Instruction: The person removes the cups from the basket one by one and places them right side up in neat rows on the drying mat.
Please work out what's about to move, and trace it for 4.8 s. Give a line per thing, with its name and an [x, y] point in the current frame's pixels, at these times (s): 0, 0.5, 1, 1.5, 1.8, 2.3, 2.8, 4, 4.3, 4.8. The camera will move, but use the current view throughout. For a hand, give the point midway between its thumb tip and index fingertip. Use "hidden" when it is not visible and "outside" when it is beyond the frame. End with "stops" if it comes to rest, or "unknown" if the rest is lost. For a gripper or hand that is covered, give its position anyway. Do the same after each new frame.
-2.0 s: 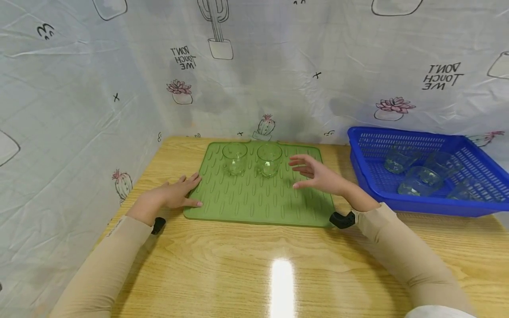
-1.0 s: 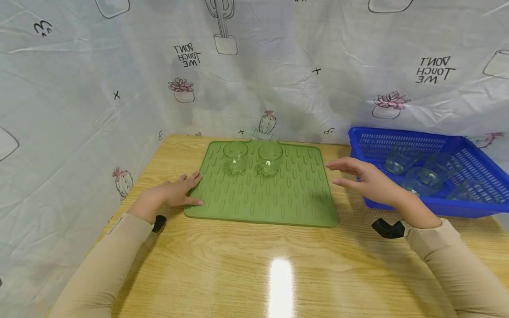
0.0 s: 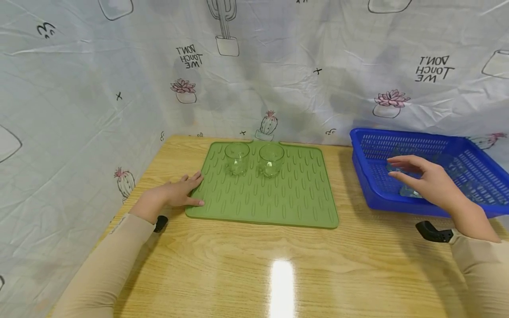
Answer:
clear glass cup: [415, 187] [415, 187] [415, 187] [415, 187] [422, 180] [419, 178] [415, 177] [400, 162] [397, 158] [393, 150]
right hand: [391, 168] [406, 164] [419, 169] [427, 172] [423, 176] [417, 178] [409, 177] [400, 159] [397, 155] [392, 145]

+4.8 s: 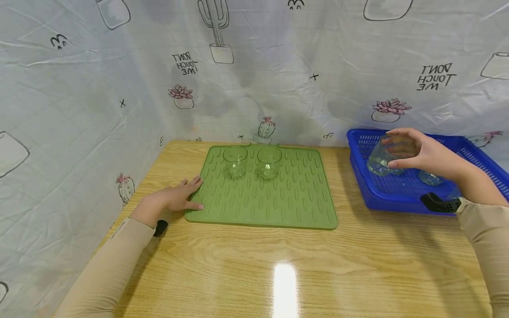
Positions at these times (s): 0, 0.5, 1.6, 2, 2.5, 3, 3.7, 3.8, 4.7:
clear glass cup: [388, 156] [380, 151] [342, 154] [328, 155] [314, 159] [307, 163] stops
right hand: [388, 149] [375, 142] [335, 146] [323, 146] [307, 150] [301, 154] stops

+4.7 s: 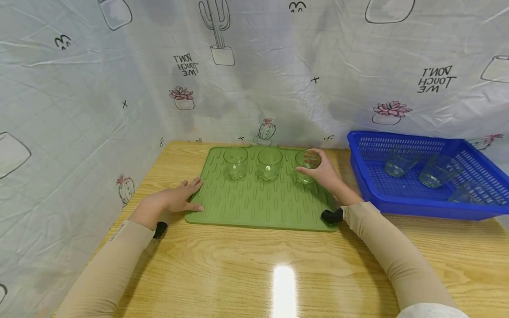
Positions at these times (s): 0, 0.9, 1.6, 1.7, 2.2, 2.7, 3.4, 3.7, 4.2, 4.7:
right hand: [301, 159] [303, 158] [304, 158] [305, 158] [311, 155] [320, 152] [322, 157] [330, 159] [362, 140] [400, 114]

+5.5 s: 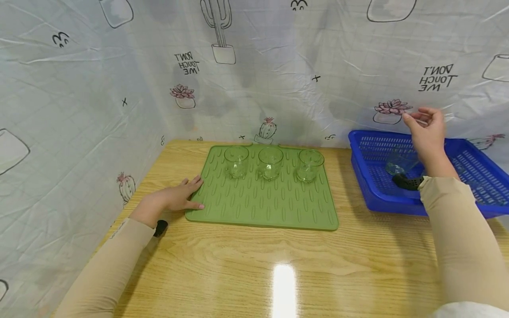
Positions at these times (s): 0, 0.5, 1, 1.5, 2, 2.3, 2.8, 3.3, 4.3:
clear glass cup: [402, 161] [402, 161] [402, 161] [402, 161] [403, 160] [403, 159] [402, 156] [400, 151] [396, 141]
right hand: [412, 108] [412, 124] [405, 138] [408, 149] [410, 153] [409, 152] [408, 149] [404, 143] [395, 130]

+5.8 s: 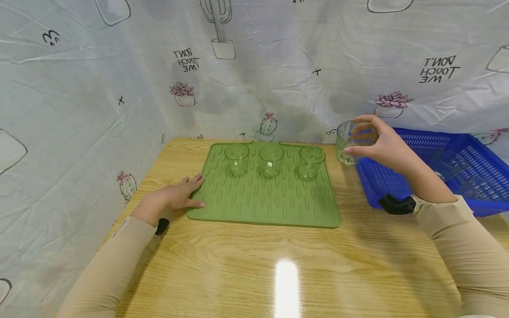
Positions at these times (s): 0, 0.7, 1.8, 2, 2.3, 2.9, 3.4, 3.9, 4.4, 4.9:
clear glass cup: [354, 143] [331, 150] [285, 166] [278, 171] [264, 180] [240, 191] [230, 194] stops
right hand: [347, 134] [321, 143] [276, 161] [268, 166] [254, 176] [230, 187] [221, 192] [219, 191] [220, 191] [226, 190]

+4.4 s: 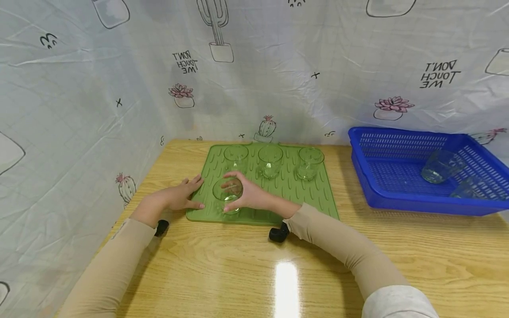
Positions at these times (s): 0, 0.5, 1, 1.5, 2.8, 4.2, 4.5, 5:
right hand: [221, 192] [226, 191] [240, 185] [260, 188] [335, 145] [413, 99] [427, 101] [443, 113]

